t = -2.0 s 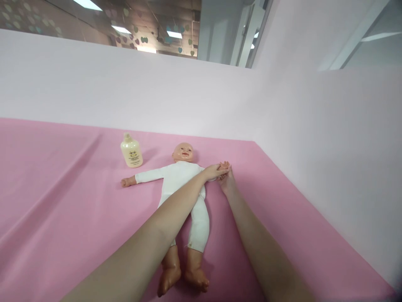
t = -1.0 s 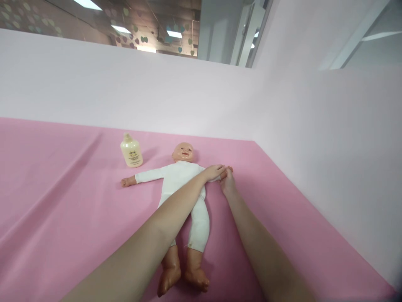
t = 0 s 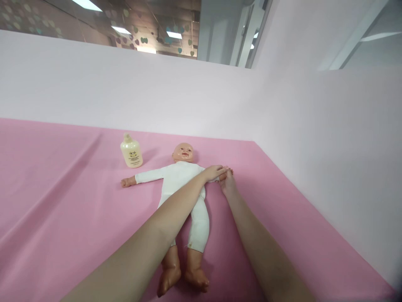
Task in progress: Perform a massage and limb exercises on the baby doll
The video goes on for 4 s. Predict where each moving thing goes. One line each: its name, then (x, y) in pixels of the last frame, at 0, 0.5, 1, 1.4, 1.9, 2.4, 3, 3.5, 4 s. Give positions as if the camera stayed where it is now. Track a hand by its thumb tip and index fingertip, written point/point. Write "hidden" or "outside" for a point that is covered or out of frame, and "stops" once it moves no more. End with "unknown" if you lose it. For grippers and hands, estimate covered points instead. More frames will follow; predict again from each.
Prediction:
left hand: (229, 168)/(226, 173) (231, 172)/(226, 175) (230, 173)/(225, 174) (230, 176)/(226, 173) (228, 178)/(227, 167) (227, 177)/(226, 168) (227, 169)/(226, 167) stops
right hand: (225, 164)/(223, 169) (219, 166)/(222, 169) (223, 165)/(223, 169) (228, 164)/(226, 170) (226, 165)/(225, 168) (226, 164)/(225, 167) (226, 164)/(220, 160) (219, 166)/(223, 158) (226, 164)/(225, 160)

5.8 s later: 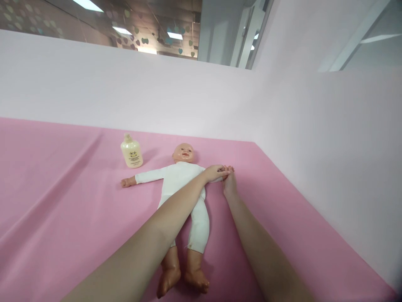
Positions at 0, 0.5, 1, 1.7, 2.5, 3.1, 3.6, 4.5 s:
left hand: (230, 172)/(224, 174) (228, 173)/(226, 175) (227, 171)/(227, 172) (227, 175)/(226, 173) (225, 169)/(225, 171) (223, 165)/(224, 173) stops

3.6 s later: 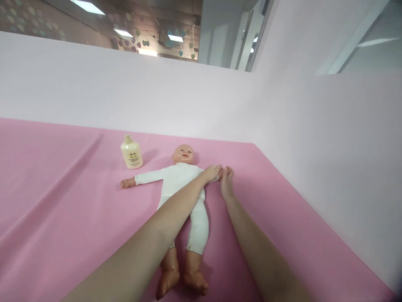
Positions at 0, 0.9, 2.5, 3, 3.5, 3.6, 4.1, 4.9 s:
left hand: (222, 164)/(223, 172) (221, 167)/(223, 173) (224, 173)/(227, 169) (224, 172)/(228, 169) (222, 175)/(226, 170) (222, 175)/(225, 170) (221, 176)/(224, 173) (158, 177)/(153, 167)

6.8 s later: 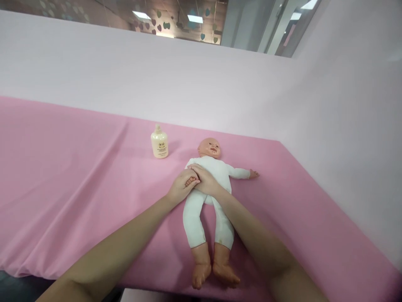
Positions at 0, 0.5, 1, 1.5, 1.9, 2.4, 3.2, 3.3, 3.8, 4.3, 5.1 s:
left hand: (198, 178)/(197, 181) (198, 180)/(198, 182) (198, 181)/(200, 181) (192, 176)/(199, 180) (189, 171)/(195, 171) (189, 178)/(191, 167) (193, 175)/(192, 168) (192, 173)/(192, 168) (191, 171)/(187, 173) (196, 179)/(195, 181) (196, 180)/(196, 177)

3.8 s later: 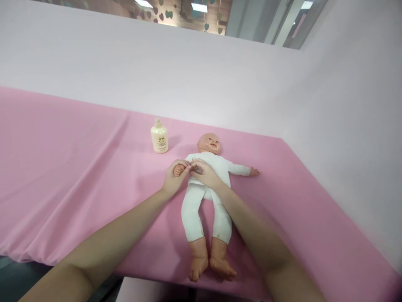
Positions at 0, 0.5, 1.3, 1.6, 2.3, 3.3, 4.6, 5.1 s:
left hand: (190, 166)/(186, 168) (196, 174)/(195, 176) (195, 175)/(195, 172) (193, 174)/(192, 174) (162, 153)/(163, 152) unknown
right hand: (189, 171)/(190, 170) (189, 178)/(183, 167) (192, 179)/(185, 172) (192, 179)/(186, 173) (190, 178)/(184, 177) (207, 224)/(191, 216) (210, 241)/(196, 219) (202, 257)/(198, 242)

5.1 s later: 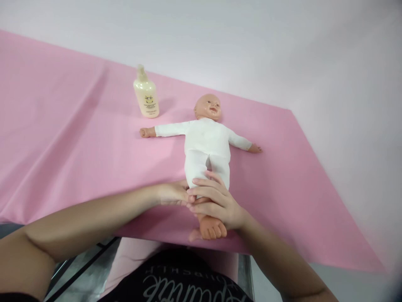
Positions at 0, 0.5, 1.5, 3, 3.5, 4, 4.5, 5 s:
right hand: (191, 226)/(187, 213) (193, 236)/(192, 220) (182, 239)/(187, 230) (198, 244)/(190, 220) (195, 241)/(188, 228) (187, 241)/(188, 225) (184, 239)/(191, 225) (192, 261)/(189, 232)

